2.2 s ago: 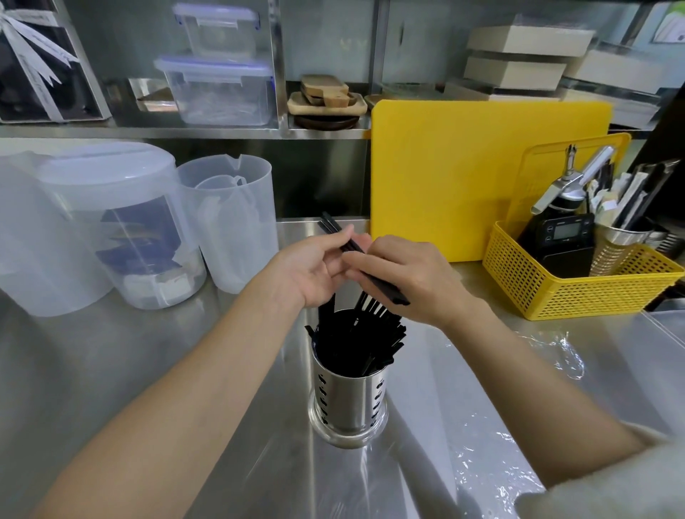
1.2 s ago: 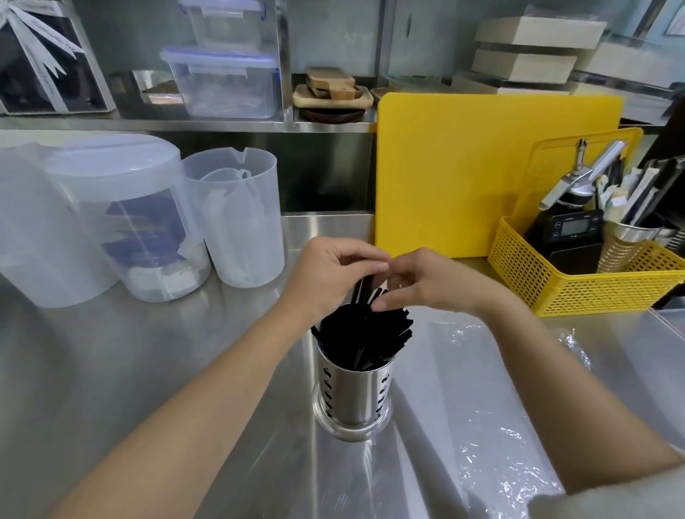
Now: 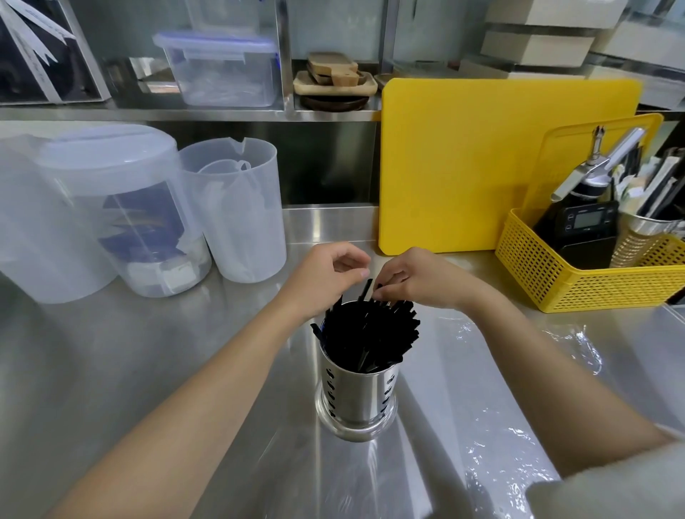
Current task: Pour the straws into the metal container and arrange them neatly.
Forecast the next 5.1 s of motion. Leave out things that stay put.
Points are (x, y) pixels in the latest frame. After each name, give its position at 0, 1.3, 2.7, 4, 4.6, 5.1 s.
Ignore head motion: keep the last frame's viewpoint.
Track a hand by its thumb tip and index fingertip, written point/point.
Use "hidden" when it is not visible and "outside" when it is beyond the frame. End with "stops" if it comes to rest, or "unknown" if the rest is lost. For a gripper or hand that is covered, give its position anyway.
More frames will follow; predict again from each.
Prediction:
pair of black straws: hidden (365, 255) (391, 243) (371, 258) (362, 249) (338, 259)
single black straw: hidden hidden hidden (377, 283) (376, 255) (385, 193)
left hand: (368, 269)/(373, 260) (379, 242)/(382, 236) (390, 286)/(392, 274) (375, 272)/(377, 273) (365, 251)/(374, 251) (333, 236)/(342, 232)
right hand: (371, 292)/(371, 292) (393, 224)/(380, 204) (381, 229)/(381, 221) (389, 240)/(384, 243) (374, 232)/(379, 244) (398, 212)/(388, 214)

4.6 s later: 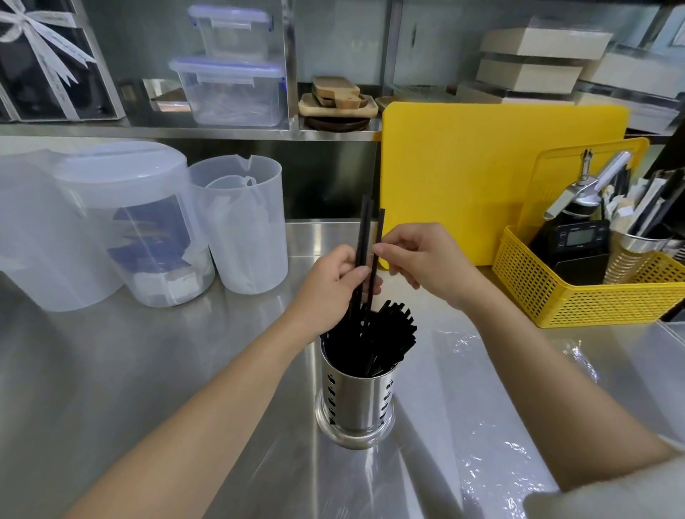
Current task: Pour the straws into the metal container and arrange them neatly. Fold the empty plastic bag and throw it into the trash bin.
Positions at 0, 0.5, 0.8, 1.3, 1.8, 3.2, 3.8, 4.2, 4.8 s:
pair of black straws: (361, 262) (338, 271) (344, 264) (350, 242) (374, 297) hidden hidden hidden hidden
single black straw: (375, 268) (383, 210) (358, 247) (358, 246) hidden hidden hidden hidden hidden
clear plastic bag: (508, 426) (508, 426) (508, 426) (508, 426) (508, 426) (508, 426) (508, 426) (611, 481) (669, 517)
left hand: (364, 263)/(372, 264) (334, 249)/(342, 245) (342, 241)/(358, 231) (360, 244)/(373, 239) (382, 307)/(385, 290) (560, 407)/(548, 367) (528, 472)/(482, 419) (487, 446)/(449, 406) (453, 444)/(485, 447)
right hand: (372, 246)/(377, 257) (395, 227)/(385, 229) (355, 271)/(357, 281) (388, 229)/(386, 221) (359, 288)/(370, 290) (506, 358)/(505, 307) (590, 465)/(592, 428) (599, 448)/(624, 441) (649, 463)/(643, 461)

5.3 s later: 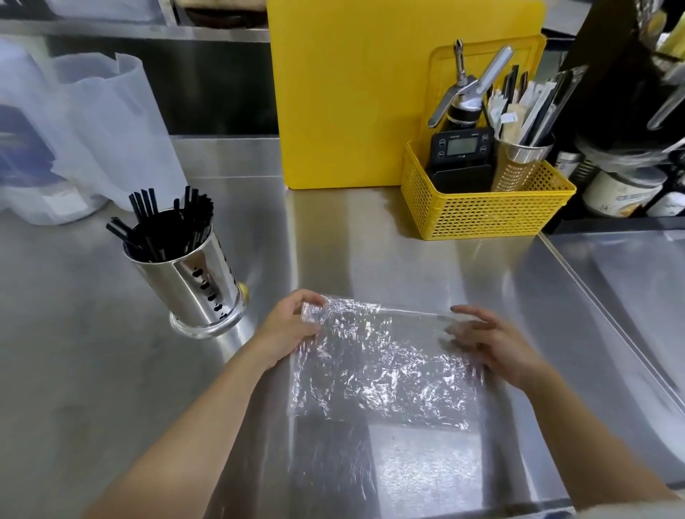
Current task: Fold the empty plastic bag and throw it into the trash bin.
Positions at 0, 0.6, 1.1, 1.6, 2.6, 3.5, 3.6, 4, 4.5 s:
clear plastic bag: (385, 362) (357, 355) (373, 302) (389, 299) (407, 339) outside outside outside outside
left hand: (322, 328)/(327, 306) (319, 280)/(317, 244) (358, 315)/(353, 305) (356, 305)/(360, 300) (362, 333)/(346, 295) (480, 515)/outside outside outside outside
right hand: (449, 336)/(448, 314) (401, 337)/(398, 340) (413, 315)/(415, 318) (433, 320)/(434, 323) (429, 332)/(428, 327) outside outside outside outside

